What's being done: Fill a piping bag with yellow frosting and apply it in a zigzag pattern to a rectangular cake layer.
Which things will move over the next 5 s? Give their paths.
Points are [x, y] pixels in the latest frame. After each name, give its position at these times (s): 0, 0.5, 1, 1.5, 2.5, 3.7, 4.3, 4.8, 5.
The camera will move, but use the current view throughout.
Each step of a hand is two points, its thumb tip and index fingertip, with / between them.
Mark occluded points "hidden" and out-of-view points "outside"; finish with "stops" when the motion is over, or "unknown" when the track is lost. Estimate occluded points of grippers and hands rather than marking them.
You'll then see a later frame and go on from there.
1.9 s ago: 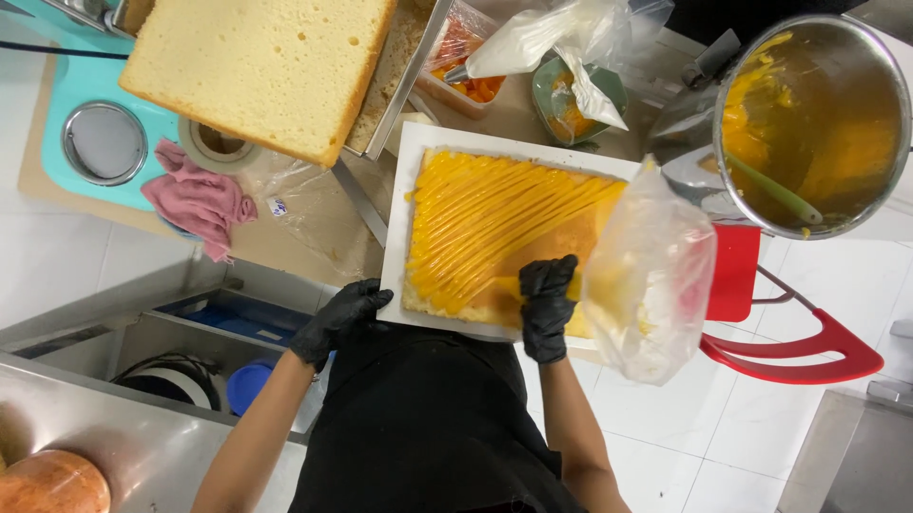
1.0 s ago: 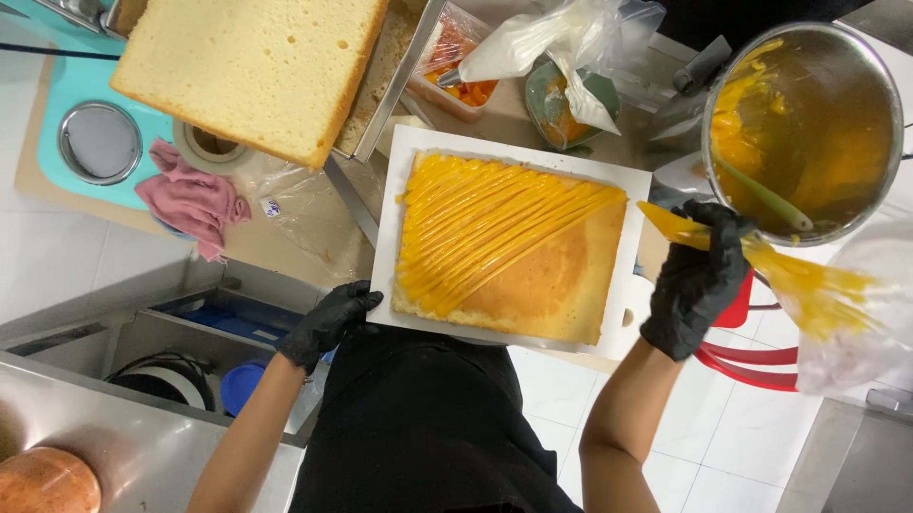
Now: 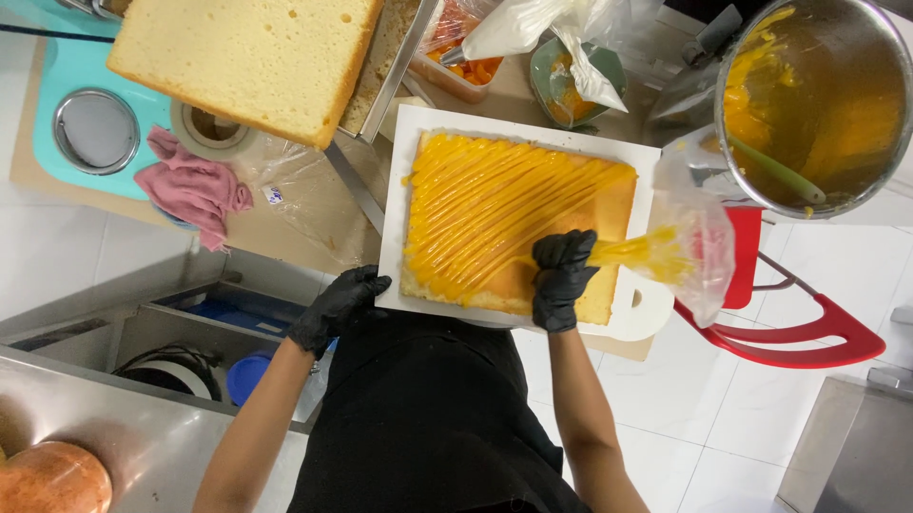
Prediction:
clear piping bag of yellow frosting: [635, 252] [732, 188] [664, 224] [782, 215] [662, 310] [677, 348] [694, 243] [720, 216] [727, 208]
light green spatula: [778, 171] [778, 171] [778, 171] [778, 171] [778, 171] [778, 171] [759, 177] [784, 52] [753, 63]
left hand: [390, 281]/[395, 278] [386, 283]/[392, 278] [387, 278]/[391, 272] [379, 279]/[373, 272] [583, 267]/[612, 257] [659, 340]/[655, 283] [678, 221]/[699, 202] [709, 170]/[730, 170] [709, 165]/[732, 166]
right hand: [595, 238]/[564, 255] [679, 166]/[677, 157] [605, 227]/[594, 249] [693, 206]/[677, 209] [781, 508]/[710, 333] [792, 260]/[723, 276] [744, 166]/[750, 159] [854, 53]/[847, 52] [799, 54]/[801, 44]

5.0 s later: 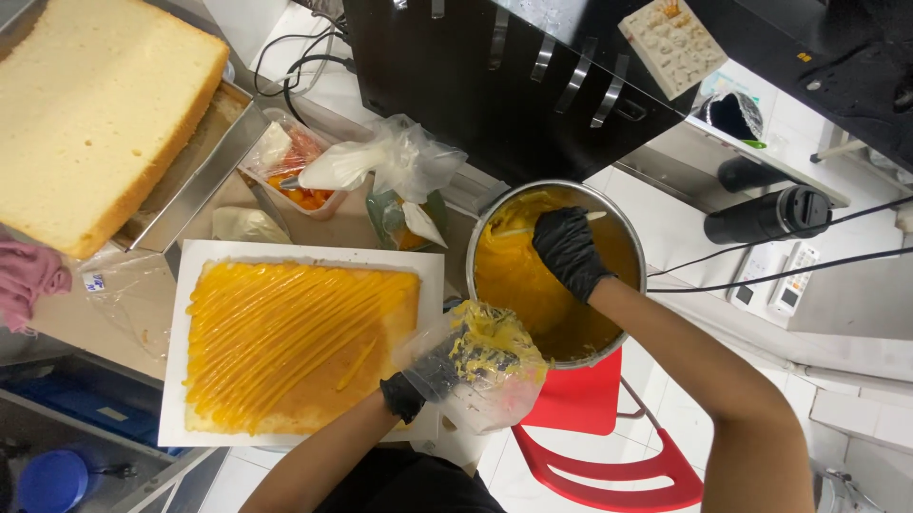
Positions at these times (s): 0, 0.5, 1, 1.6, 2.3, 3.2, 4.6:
clear piping bag of yellow frosting: [482, 361] [480, 348] [481, 351] [490, 358] [522, 370] [495, 402] [481, 395]
light green spatula: [528, 229] [528, 267] [535, 281] [650, 278] [734, 444] [680, 299] [559, 281]
left hand: [468, 321]/[493, 321] [466, 311]/[487, 308] [481, 330]/[493, 316] [461, 328]/[488, 316] [539, 392]/[558, 353] [502, 418]/[506, 378] [461, 354]/[490, 354]
right hand: [555, 230]/[558, 222] [546, 268]/[538, 264] [559, 288]/[545, 286] [749, 286]/[722, 273] [662, 448]/[682, 452] [754, 321]/[720, 290] [606, 284]/[594, 275]

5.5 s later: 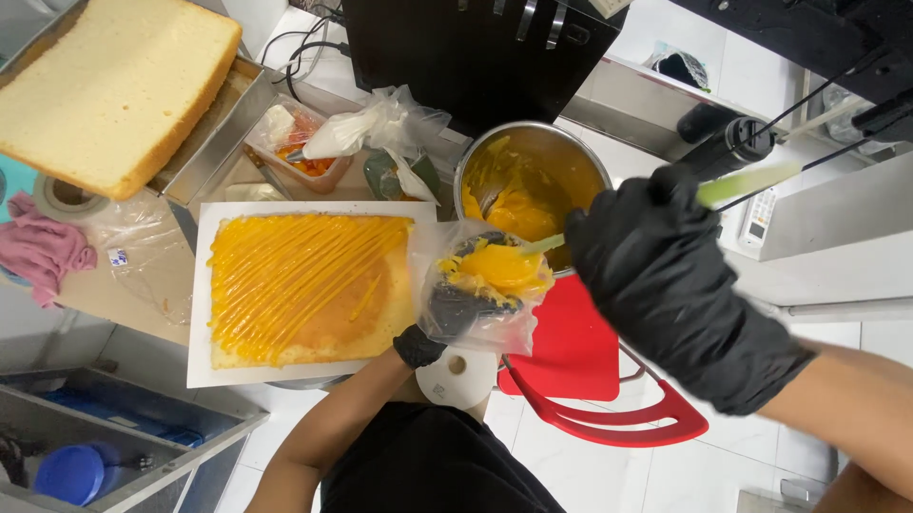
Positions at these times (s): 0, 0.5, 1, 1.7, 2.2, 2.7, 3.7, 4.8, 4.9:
clear piping bag of yellow frosting: [485, 285] [488, 282] [522, 295] [494, 256] [499, 254] [547, 244] [527, 280] [565, 279] [583, 265]
light green spatula: [556, 242] [629, 260] [578, 307] [573, 217] hidden hidden hidden hidden hidden
left hand: [495, 292]/[502, 255] [522, 305]/[528, 277] [496, 267]/[537, 275] [456, 243]/[482, 231] [444, 228]/[483, 219] [522, 284]/[532, 229] [518, 271]/[532, 262] [558, 325]/[578, 303] [570, 313]/[587, 292]
right hand: [615, 227]/[614, 219] [599, 256]/[604, 266] [647, 199]/[646, 223] [607, 222]/[595, 206] [579, 281]/[559, 253] [682, 201]/[675, 202] [563, 276]/[555, 232] [586, 211]/[557, 219] [605, 210]/[572, 203]

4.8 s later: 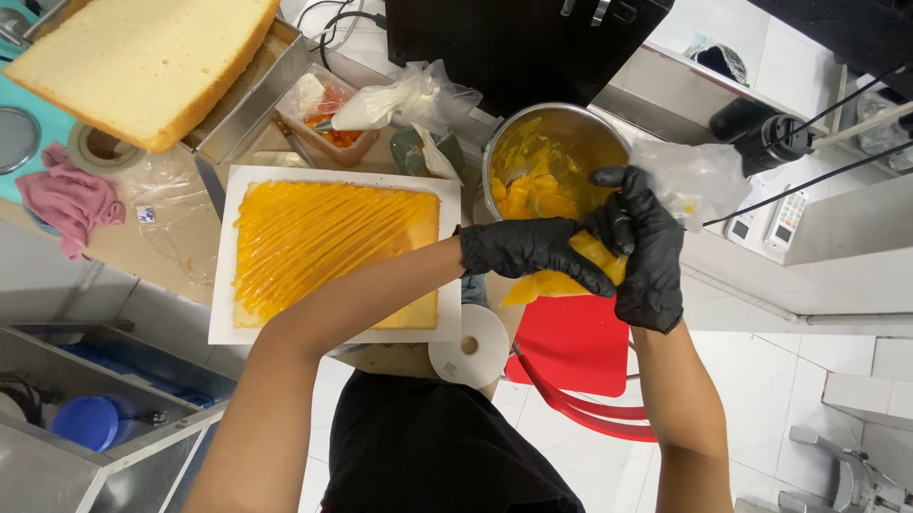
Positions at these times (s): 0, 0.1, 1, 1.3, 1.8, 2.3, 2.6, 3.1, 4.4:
clear piping bag of yellow frosting: [606, 249] [627, 235] [623, 143] [611, 153] [618, 184] [647, 276] [589, 285] [406, 305] [307, 283]
frosted rectangular cake layer on white board: [335, 256] [335, 256] [335, 256] [335, 256] [335, 256] [335, 256] [337, 258] [391, 247] [405, 248]
left hand: [598, 293]/[616, 276] [611, 283]/[626, 265] [574, 211]/[579, 152] [575, 231]/[585, 189] [591, 262]/[603, 208] [569, 347]/[589, 260] [200, 260]/[190, 246] [229, 294]/[265, 293] [249, 288]/[278, 292]
right hand: [635, 181]/[603, 188] [658, 178]/[622, 172] [605, 135]/[605, 137] [592, 161]/[590, 152] [609, 162]/[598, 165] [578, 312]/[583, 234] [652, 271]/[612, 228] [413, 285]/[400, 301] [256, 284]/[261, 297]

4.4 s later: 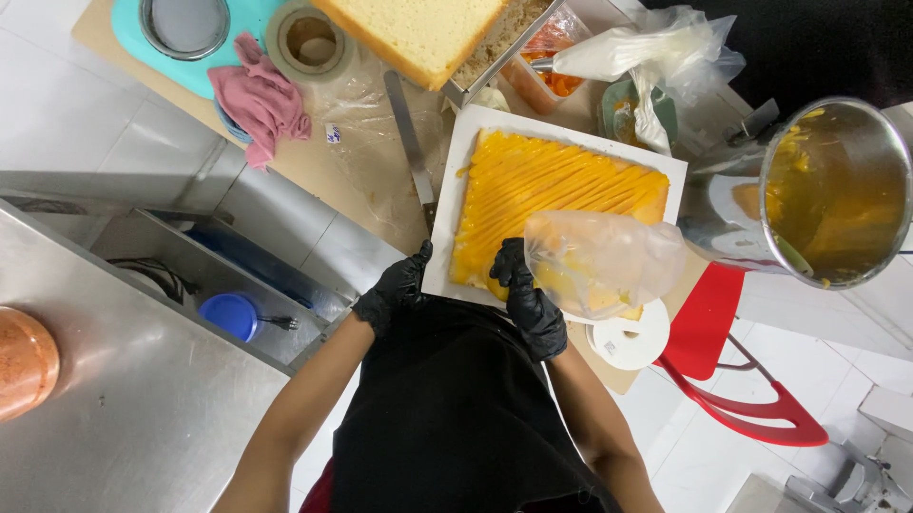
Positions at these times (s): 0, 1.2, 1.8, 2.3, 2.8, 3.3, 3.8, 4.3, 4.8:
clear piping bag of yellow frosting: [578, 266] [622, 297] [696, 323] [744, 348] [723, 347] [749, 379] [663, 367] [617, 343] [625, 350]
frosted rectangular cake layer on white board: [559, 221] [547, 223] [539, 218] [528, 213] [521, 217] [514, 225] [524, 227] [525, 205] [534, 204]
left hand: [427, 242]/[449, 249] [420, 241]/[441, 249] [416, 234]/[437, 242] [412, 229]/[441, 231] [510, 310]/[506, 288] [447, 251]/[468, 258] [447, 274]/[474, 291] [485, 347]/[483, 348] [502, 352]/[495, 348]
right hand: [524, 258]/[504, 267] [609, 276]/[571, 295] [694, 301]/[662, 312] [747, 329]/[716, 338] [776, 340]/[753, 349] [798, 384]/[779, 362] [706, 362]/[678, 366] [629, 327]/[587, 347] [620, 331]/[578, 336]

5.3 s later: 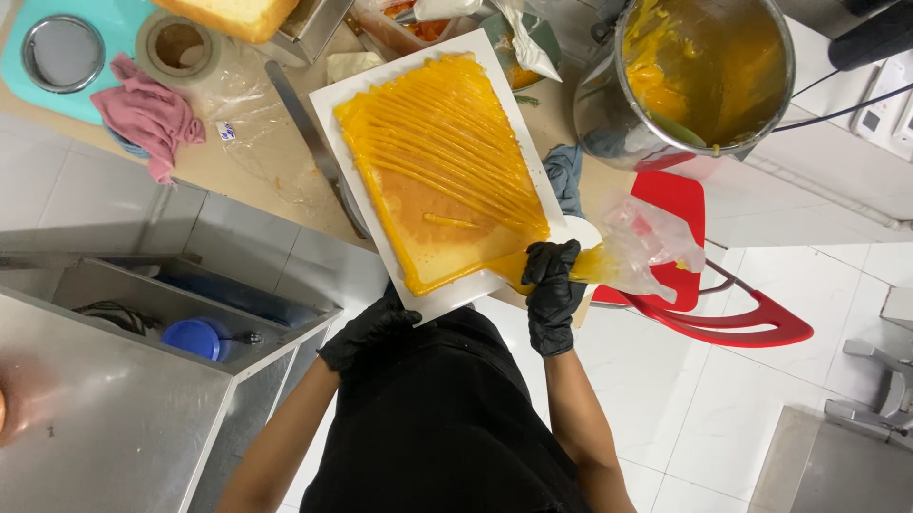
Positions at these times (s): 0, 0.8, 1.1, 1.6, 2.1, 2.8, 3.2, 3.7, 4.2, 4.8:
clear piping bag of yellow frosting: [582, 265] [645, 274] [611, 272] [579, 254] [625, 234] [677, 242] [653, 268] [588, 263] [589, 267] [655, 254]
frosted rectangular cake layer on white board: [442, 171] [435, 174] [437, 174] [442, 178] [440, 186] [437, 179] [427, 170] [430, 157] stops
left hand: [420, 314]/[426, 290] [367, 305]/[376, 293] [379, 310]/[389, 295] [417, 311]/[415, 310] [397, 311]/[402, 304] [324, 266]/[352, 262] [429, 295]/[436, 271] [437, 295]/[441, 271] [429, 296]/[428, 277] [390, 285]/[398, 273]
right hand: [576, 244]/[543, 269] [660, 254]/[621, 269] [632, 252]/[599, 280] [576, 236]/[554, 254] [627, 215]/[598, 236] [688, 226]/[657, 231] [704, 249]/[675, 227] [571, 238]/[540, 263] [576, 240]/[544, 268] [657, 254]/[636, 217]

